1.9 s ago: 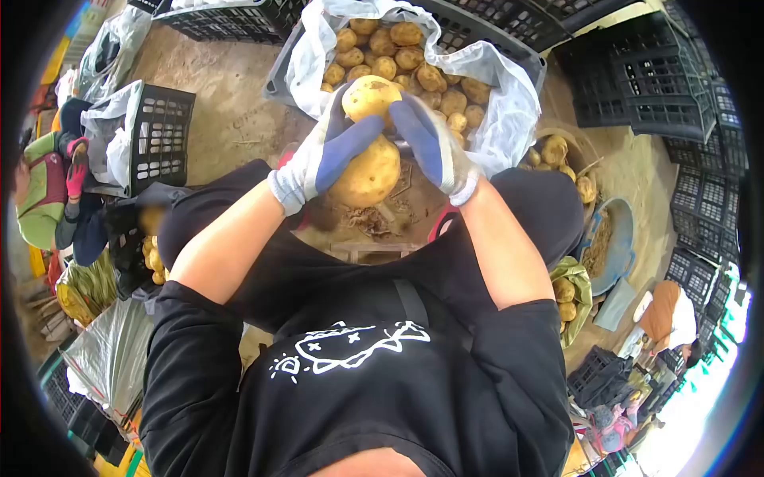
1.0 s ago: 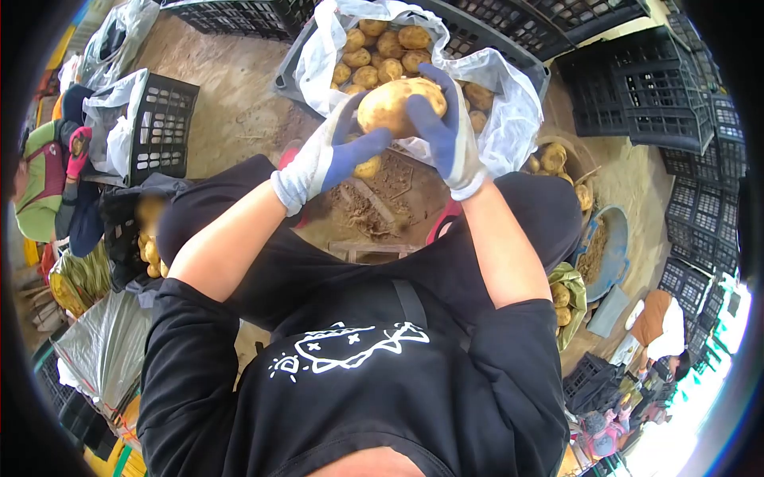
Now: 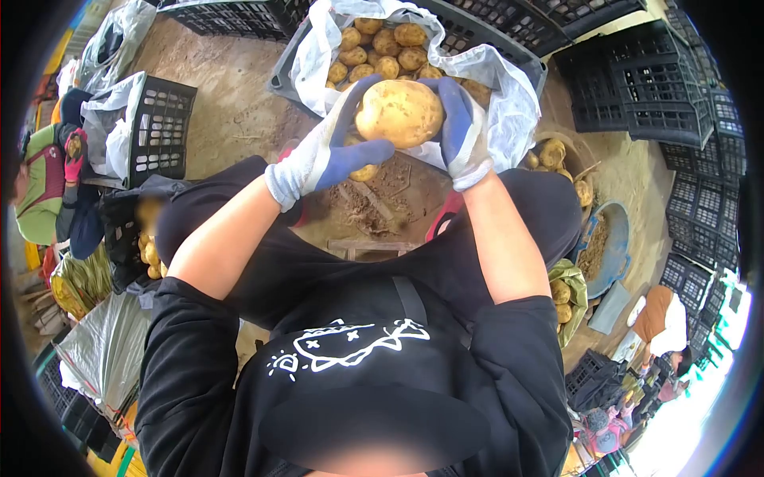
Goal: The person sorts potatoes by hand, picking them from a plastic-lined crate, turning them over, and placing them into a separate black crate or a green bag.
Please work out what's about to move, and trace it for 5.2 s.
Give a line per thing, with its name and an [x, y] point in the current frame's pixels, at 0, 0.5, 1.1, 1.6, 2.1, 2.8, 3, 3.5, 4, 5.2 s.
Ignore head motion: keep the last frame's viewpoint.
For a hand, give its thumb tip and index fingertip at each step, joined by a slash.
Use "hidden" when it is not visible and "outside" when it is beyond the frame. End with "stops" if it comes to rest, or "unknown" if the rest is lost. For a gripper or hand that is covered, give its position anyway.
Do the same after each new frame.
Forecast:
small round yellow potato: [363, 168] [360, 155] [349, 138] [359, 164] [355, 172] [134, 222] hidden hidden hidden hidden
large oval yellow potato: [399, 113] [398, 127] [390, 117] [387, 112] [385, 123] [149, 229] hidden hidden hidden hidden
left hand: [389, 148]/[376, 85] [391, 163]/[387, 96] [385, 150]/[380, 90] [383, 137]/[369, 88] [382, 145]/[384, 103] [126, 222]/[142, 208] [135, 238]/[144, 226] [154, 36]/[177, 7] [241, 17]/[257, 9] [385, 97]/[387, 76]
right hand: [445, 84]/[421, 91] [426, 91]/[421, 96] [421, 92]/[409, 106] [410, 105]/[412, 94] [414, 99]/[414, 101] [384, 151]/[388, 152] [395, 133]/[396, 136] [405, 87]/[401, 74] [382, 95]/[395, 85] [398, 145]/[418, 83]

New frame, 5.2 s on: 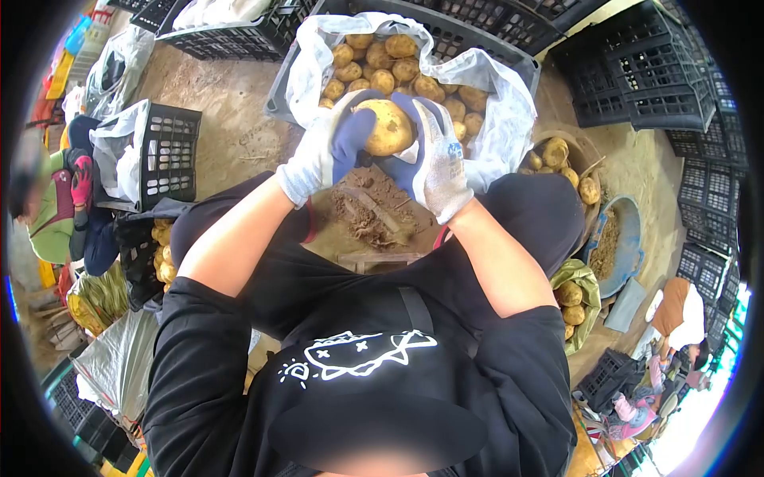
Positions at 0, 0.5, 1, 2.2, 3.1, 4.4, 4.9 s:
oval yellow potato with dark spots: [383, 126] [378, 121] [387, 145] [384, 135] [355, 147] [363, 167] [359, 188]
left hand: [368, 115]/[371, 93] [384, 147]/[375, 99] [394, 170]/[394, 120] [387, 147]/[384, 111] [357, 131]/[371, 106] [390, 173]/[389, 117] [382, 167]/[397, 112]
right hand: [387, 160]/[399, 98] [399, 136]/[407, 98] [403, 125]/[392, 135] [412, 109]/[381, 124] [386, 87]/[393, 76] [386, 142]/[411, 110] [419, 117]/[422, 118]

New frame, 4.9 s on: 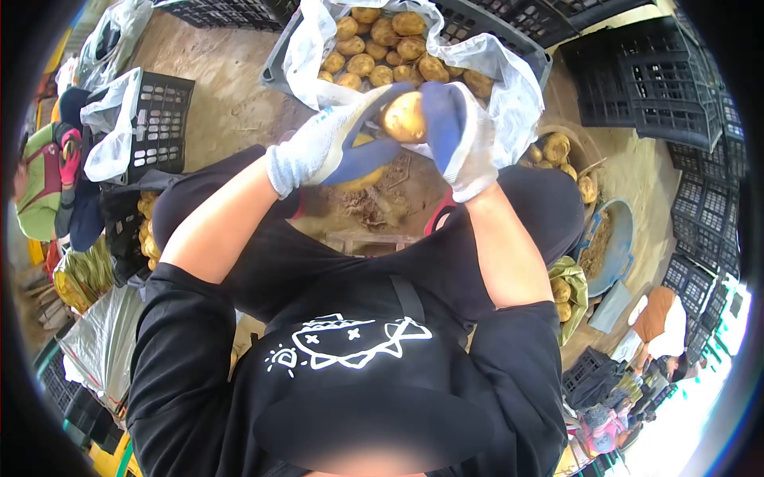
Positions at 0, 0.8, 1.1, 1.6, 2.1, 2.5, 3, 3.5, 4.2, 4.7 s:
oval yellow potato with dark spots: [357, 167] [354, 172] [356, 163] [350, 177] [350, 174] [346, 148] [379, 114] [227, 97] [152, 271] [101, 372]
medium yellow-brown potato: [406, 117] [399, 109] [400, 112] [403, 115] [400, 114] [403, 88] [581, 273] [593, 282] [245, 234] hidden
left hand: [383, 146]/[404, 90] [388, 140]/[401, 86] [385, 146]/[400, 81] [392, 133]/[406, 110] [386, 117]/[403, 122] [365, 99]/[384, 106] [389, 80]/[406, 86] [182, 85]/[222, 62] [150, 266]/[153, 243] [103, 387]/[96, 365]
right hand: [427, 97]/[430, 98] [429, 89]/[417, 102] [432, 83]/[411, 97] [439, 82]/[419, 104] [425, 93]/[420, 107] [415, 93]/[412, 92] [588, 277]/[587, 273] [604, 294]/[599, 273] [226, 241]/[230, 191] [184, 245]/[189, 215]

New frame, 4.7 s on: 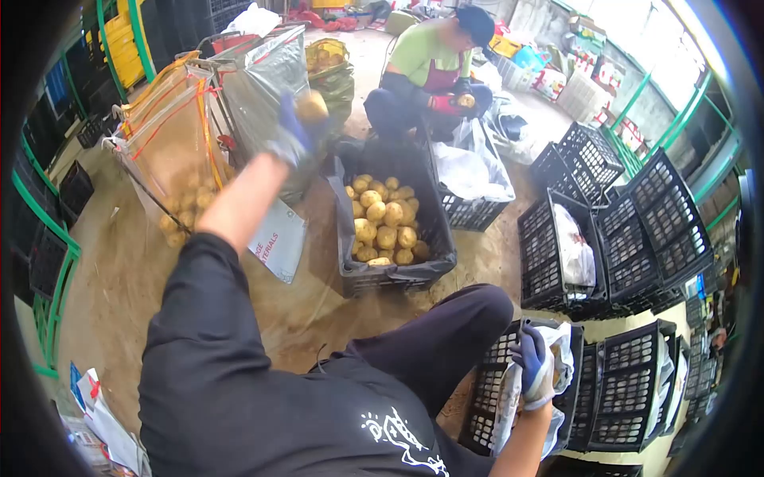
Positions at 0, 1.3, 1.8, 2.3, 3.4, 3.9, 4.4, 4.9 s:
left hand: [293, 96]/[322, 104] [594, 328]/[593, 333] [587, 324]/[575, 331] [587, 324]/[575, 329] [562, 385]/[561, 379] [563, 384]/[558, 384] [556, 393]/[563, 381] [547, 404]/[558, 388]
right hand: [525, 339]/[521, 330] [504, 380]/[502, 378] [508, 363]/[512, 357] [496, 348]/[498, 347] [557, 408]/[548, 391] [543, 405]/[555, 397] [543, 405]/[559, 400] [532, 407]/[559, 403]

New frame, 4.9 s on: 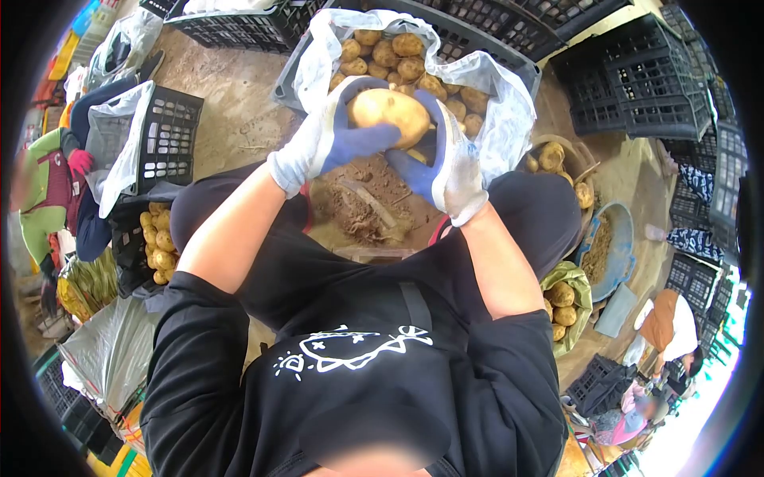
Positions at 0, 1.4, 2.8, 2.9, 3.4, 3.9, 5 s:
large oblong yellow potato: [389, 117] [353, 121] [381, 175] [383, 182] [384, 194] [375, 198] [164, 264]
round pale yellow potato: [415, 156] [440, 138] [407, 109] [411, 114] [417, 136] [402, 144] hidden
left hand: [396, 137]/[387, 89] [349, 106]/[363, 84] [394, 136]/[396, 87] [394, 150]/[400, 93] [398, 157]/[410, 118] [390, 169]/[406, 126] [173, 246]/[162, 237]
right hand: [395, 157]/[421, 96] [451, 105]/[428, 95] [433, 119]/[435, 88] [400, 140]/[429, 89] [461, 105]/[454, 112] [422, 120]/[420, 117] [391, 141]/[391, 144]

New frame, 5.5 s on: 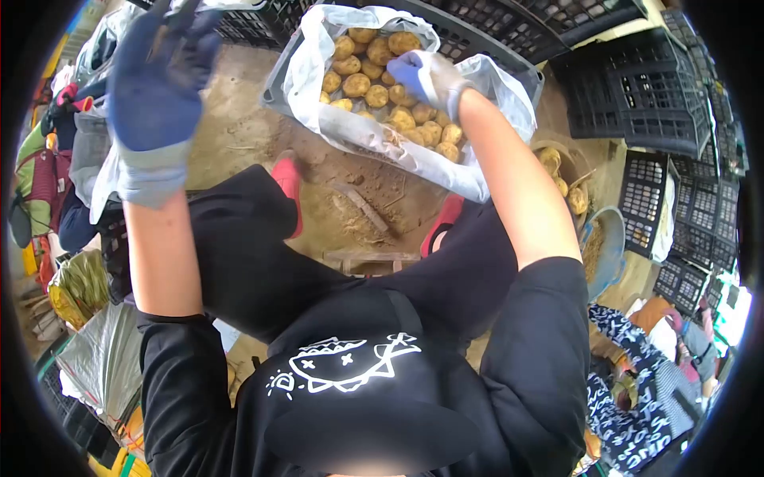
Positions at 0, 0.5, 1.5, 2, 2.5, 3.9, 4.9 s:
oval golden potato: hidden hidden hidden hidden hidden [355, 85] [404, 119]
small brownish potato: hidden hidden hidden hidden hidden [413, 138] [439, 157]
left hand: [132, 52]/[166, 7] [238, 32]/[257, 34] [238, 33]/[257, 37] [236, 33]/[259, 37] [236, 35]/[264, 23] [376, 102]/[352, 65] [403, 111]/[404, 86]
right hand: [389, 70]/[395, 74] [349, 119]/[345, 98] [339, 116]/[336, 101] [334, 103]/[337, 105] [295, 81]/[284, 89] [381, 89]/[356, 62] [410, 155]/[439, 94]

